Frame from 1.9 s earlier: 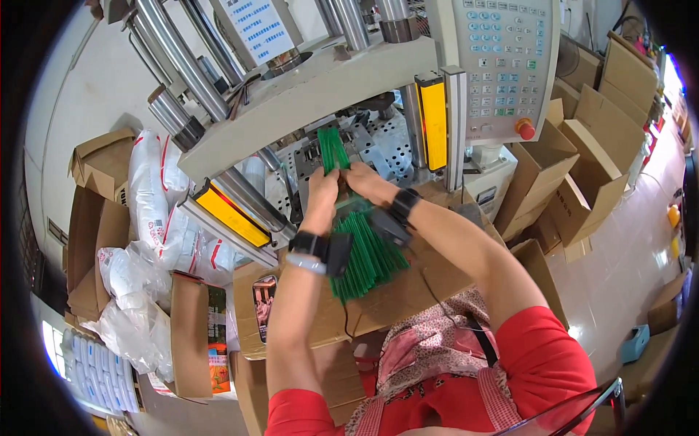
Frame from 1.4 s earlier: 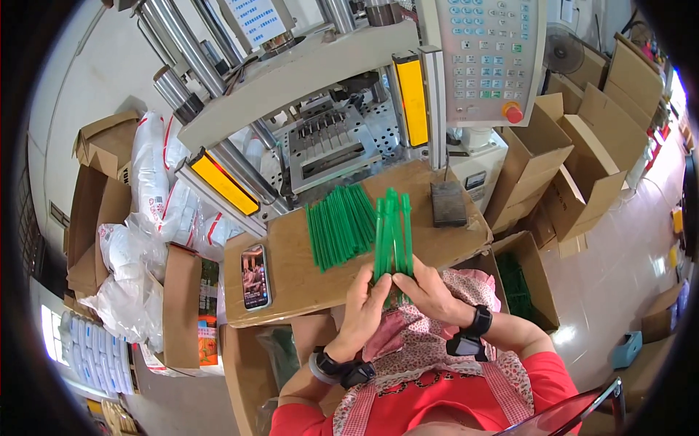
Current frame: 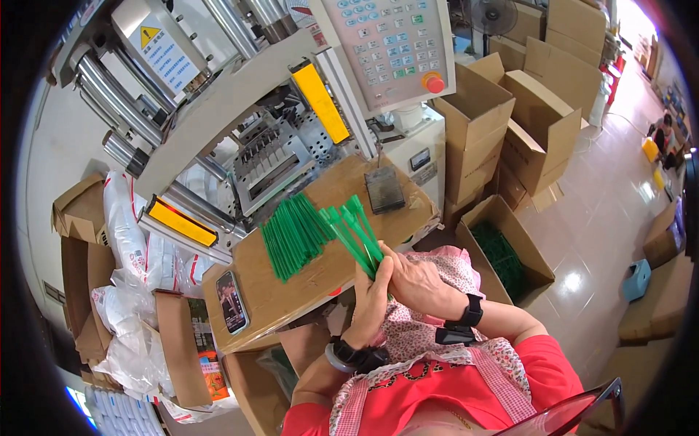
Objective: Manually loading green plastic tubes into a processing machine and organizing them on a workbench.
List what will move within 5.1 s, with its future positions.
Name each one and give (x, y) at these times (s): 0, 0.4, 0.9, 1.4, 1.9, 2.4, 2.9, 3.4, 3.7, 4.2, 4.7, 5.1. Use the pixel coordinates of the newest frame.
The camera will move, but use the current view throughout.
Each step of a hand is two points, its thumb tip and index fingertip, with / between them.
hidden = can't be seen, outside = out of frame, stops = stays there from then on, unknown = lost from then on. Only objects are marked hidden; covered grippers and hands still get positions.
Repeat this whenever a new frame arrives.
bunch of green plastic tubes: (362, 244) (388, 253) (488, 253) (509, 270) hidden hidden hidden hidden hidden hidden hidden hidden
small bunch of green plastic tubes: hidden hidden hidden hidden (278, 250) (277, 247) (270, 251) (253, 220) (266, 180) (269, 172) (260, 183) (266, 179)
small bunch of green plastic tubes: hidden hidden hidden hidden (320, 213) (330, 199) (341, 197) (306, 168) (287, 163) (280, 165) (288, 158) (286, 161)
left hand: (384, 259)/(385, 245) (398, 267)/(409, 257) (422, 300)/(421, 291) (279, 288)/(278, 280) (282, 246)/(277, 256) (285, 250)/(277, 259) (276, 255)/(267, 251) (260, 225)/(254, 217) (267, 181)/(262, 179) (271, 175)/(269, 178) (260, 183)/(256, 180) (266, 181)/(261, 180)
right hand: (387, 278)/(384, 249) (415, 285)/(412, 243) (480, 244)/(478, 242) (514, 203)/(519, 195) (323, 221)/(323, 207) (334, 207)/(333, 192) (350, 203)/(345, 189) (309, 184)/(310, 168) (285, 173)/(289, 160) (278, 173)/(282, 163) (292, 164)/(297, 158) (290, 167)/(290, 156)

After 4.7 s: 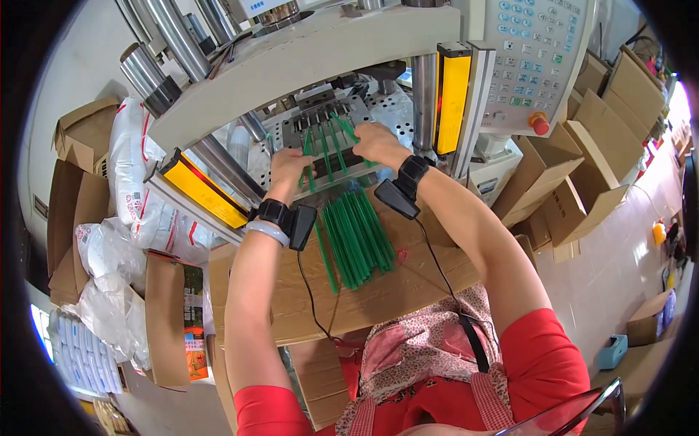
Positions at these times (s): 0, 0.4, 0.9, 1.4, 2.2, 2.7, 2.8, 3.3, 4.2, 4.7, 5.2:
small bunch of green plastic tubes: (311, 159) (318, 156) (314, 155) (315, 156) (315, 149) (312, 145) (312, 145) (314, 153) stops
left hand: (310, 159)/(304, 153) (316, 158)/(309, 154) (299, 155)/(291, 151) (307, 158)/(297, 156) (314, 156)/(304, 161) (319, 158)/(307, 165) (319, 157)/(307, 164) (317, 159)/(303, 166) (302, 305)/(298, 309) (307, 304)/(305, 307) (312, 306)/(309, 309)
right hand: (356, 149)/(361, 143) (353, 152)/(353, 137) (356, 143)/(361, 138) (356, 144)/(364, 139) (365, 149)/(365, 140) (333, 188)/(330, 183) (332, 187)/(332, 182) (358, 211)/(357, 199) (466, 263)/(463, 240) (329, 190)/(316, 159) (312, 190)/(297, 162)

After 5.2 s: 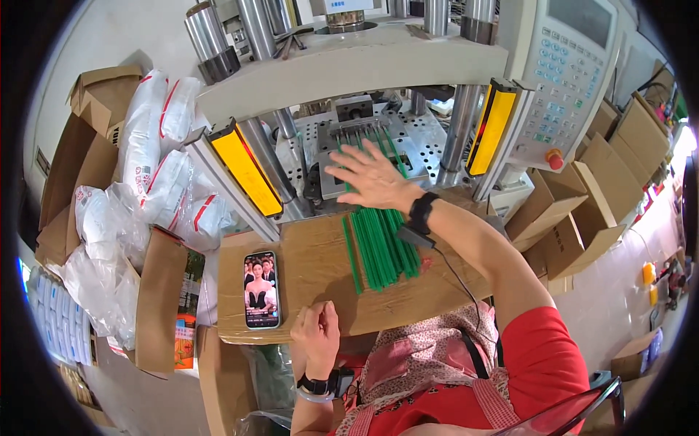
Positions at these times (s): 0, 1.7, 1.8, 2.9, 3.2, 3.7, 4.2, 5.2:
small bunch of green plastic tubes: (384, 149) (391, 162) stops
left hand: (331, 306)/(327, 309) (299, 328)/(306, 328) (300, 327)/(306, 326) (297, 333)/(303, 331) (299, 333)/(304, 332) (339, 330)/(333, 337) (259, 284)/(250, 276) (323, 293)/(320, 292)
right hand: (344, 193)/(334, 163) (481, 299)/(470, 297) (486, 294)/(475, 294) (483, 293)/(474, 293) (481, 295)/(473, 299) (465, 301)/(466, 299) (461, 287)/(460, 286) (461, 277)/(462, 274)

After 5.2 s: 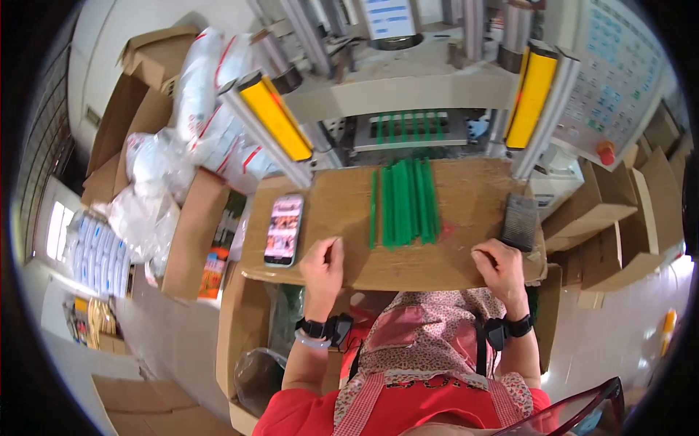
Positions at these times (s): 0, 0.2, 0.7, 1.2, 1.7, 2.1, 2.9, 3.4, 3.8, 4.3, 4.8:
left hand: (338, 242)/(336, 241) (331, 244)/(328, 243) (274, 239)/(271, 230) (324, 242)/(329, 252) (327, 239)/(333, 250) (333, 238)/(337, 248) (334, 240)/(335, 248) (317, 233)/(316, 236) (323, 232)/(320, 237) (317, 232)/(313, 234) (321, 238)/(328, 248)
right hand: (475, 254)/(477, 251) (471, 254)/(471, 252) (477, 251)/(476, 250) (471, 252)/(472, 250) (472, 254)/(473, 250) (476, 253)/(477, 251) (475, 253)/(476, 249) (456, 245)/(459, 244) (453, 244)/(458, 245) (451, 243)/(455, 244) (467, 254)/(469, 251)

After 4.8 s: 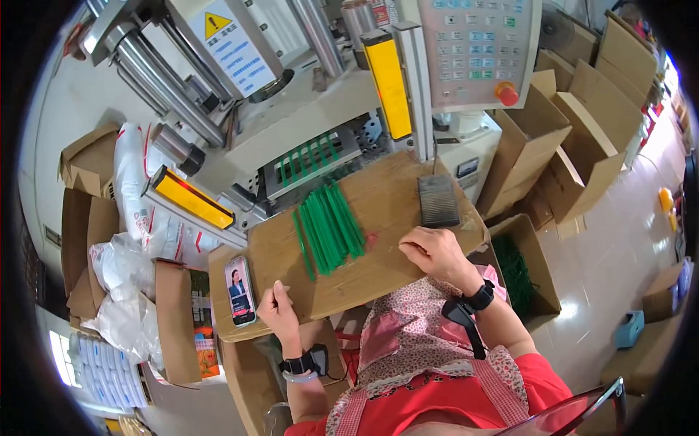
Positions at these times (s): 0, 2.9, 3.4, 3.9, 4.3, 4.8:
right hand: (404, 249)/(407, 245) (408, 248)/(408, 243) (407, 247)/(408, 243) (407, 247)/(408, 243) (410, 252)/(411, 247) (442, 234)/(443, 227)

